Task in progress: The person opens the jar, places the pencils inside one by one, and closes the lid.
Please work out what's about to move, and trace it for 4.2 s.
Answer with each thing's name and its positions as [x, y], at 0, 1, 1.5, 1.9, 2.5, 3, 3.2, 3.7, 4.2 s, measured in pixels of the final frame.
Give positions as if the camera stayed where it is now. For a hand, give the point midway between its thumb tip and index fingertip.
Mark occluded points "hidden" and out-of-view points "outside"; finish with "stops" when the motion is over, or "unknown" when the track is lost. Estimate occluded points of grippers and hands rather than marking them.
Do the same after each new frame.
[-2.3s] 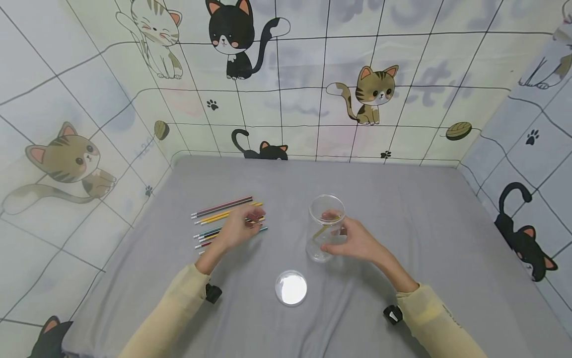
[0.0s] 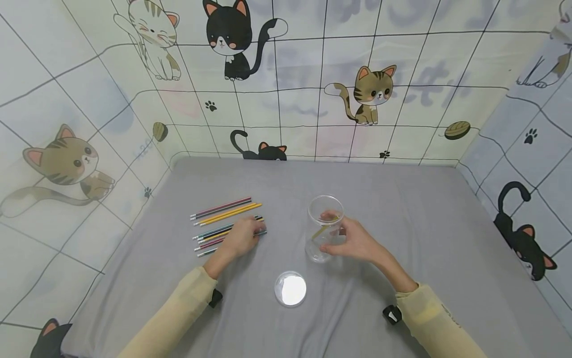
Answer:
teal pencil: [232, 244] [251, 220] [256, 213] [267, 203] [282, 194] [304, 186] [317, 183] [340, 181] [343, 197]
left hand: [265, 234] [282, 211] [285, 200] [295, 189] [312, 178] [333, 168] [347, 163] [369, 161] [371, 178]

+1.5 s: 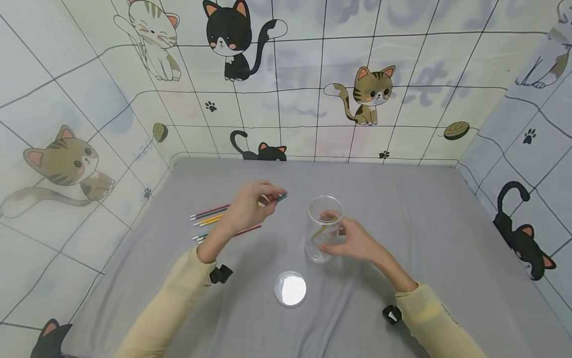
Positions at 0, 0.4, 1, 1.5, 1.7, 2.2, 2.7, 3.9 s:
teal pencil: [256, 213] [267, 203] [282, 193] [304, 185] [317, 183] [339, 181] [342, 197] [326, 226]
left hand: [284, 200] [295, 189] [311, 178] [333, 167] [346, 163] [368, 161] [370, 177] [348, 209]

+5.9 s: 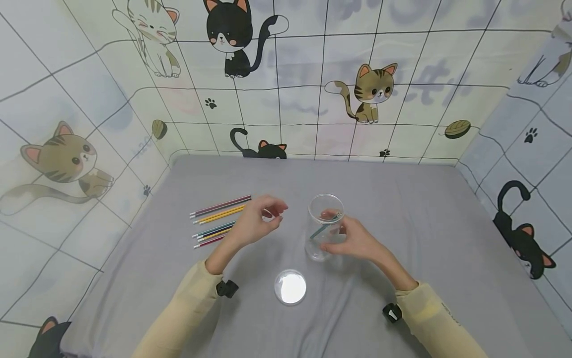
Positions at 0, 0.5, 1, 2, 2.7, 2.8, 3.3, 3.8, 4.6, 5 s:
left hand: [288, 214] [279, 217] [271, 219] [263, 222] [262, 222] [262, 223] [261, 223] stops

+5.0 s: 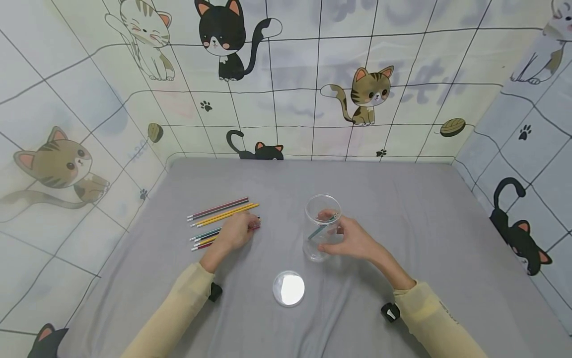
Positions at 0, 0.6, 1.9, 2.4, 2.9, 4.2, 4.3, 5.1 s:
red pencil: [226, 238] [229, 234] [266, 201] [289, 190] [322, 186] [333, 207] [332, 209] [325, 220]
left hand: [259, 229] [258, 221] [296, 186] [319, 172] [352, 165] [358, 190] [355, 193] [345, 205]

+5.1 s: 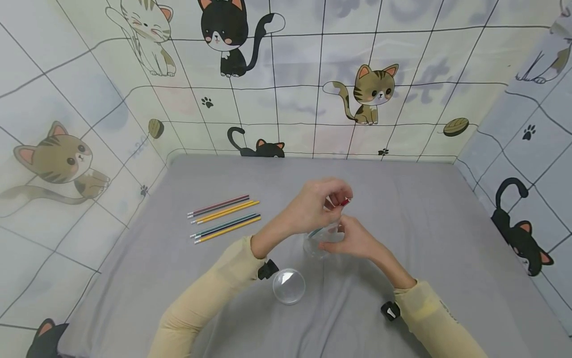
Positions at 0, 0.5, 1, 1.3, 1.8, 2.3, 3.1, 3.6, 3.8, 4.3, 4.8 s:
left hand: [348, 204] [351, 204] [343, 204] [344, 210] [340, 201] [345, 203] [315, 193] [279, 197] [271, 204] [261, 212] [259, 217]

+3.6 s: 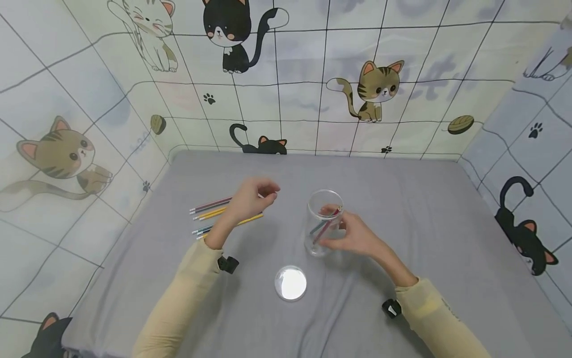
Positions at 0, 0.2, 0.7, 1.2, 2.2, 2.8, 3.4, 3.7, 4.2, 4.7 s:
yellow pencil: [230, 227] [230, 227] [230, 227] [230, 227] [230, 227] [230, 230] [231, 229] [236, 226] [253, 213] [293, 186]
left hand: [281, 195] [273, 201] [263, 210] [261, 214] [262, 217] [261, 219] [262, 218] [264, 210] [278, 195] [313, 163]

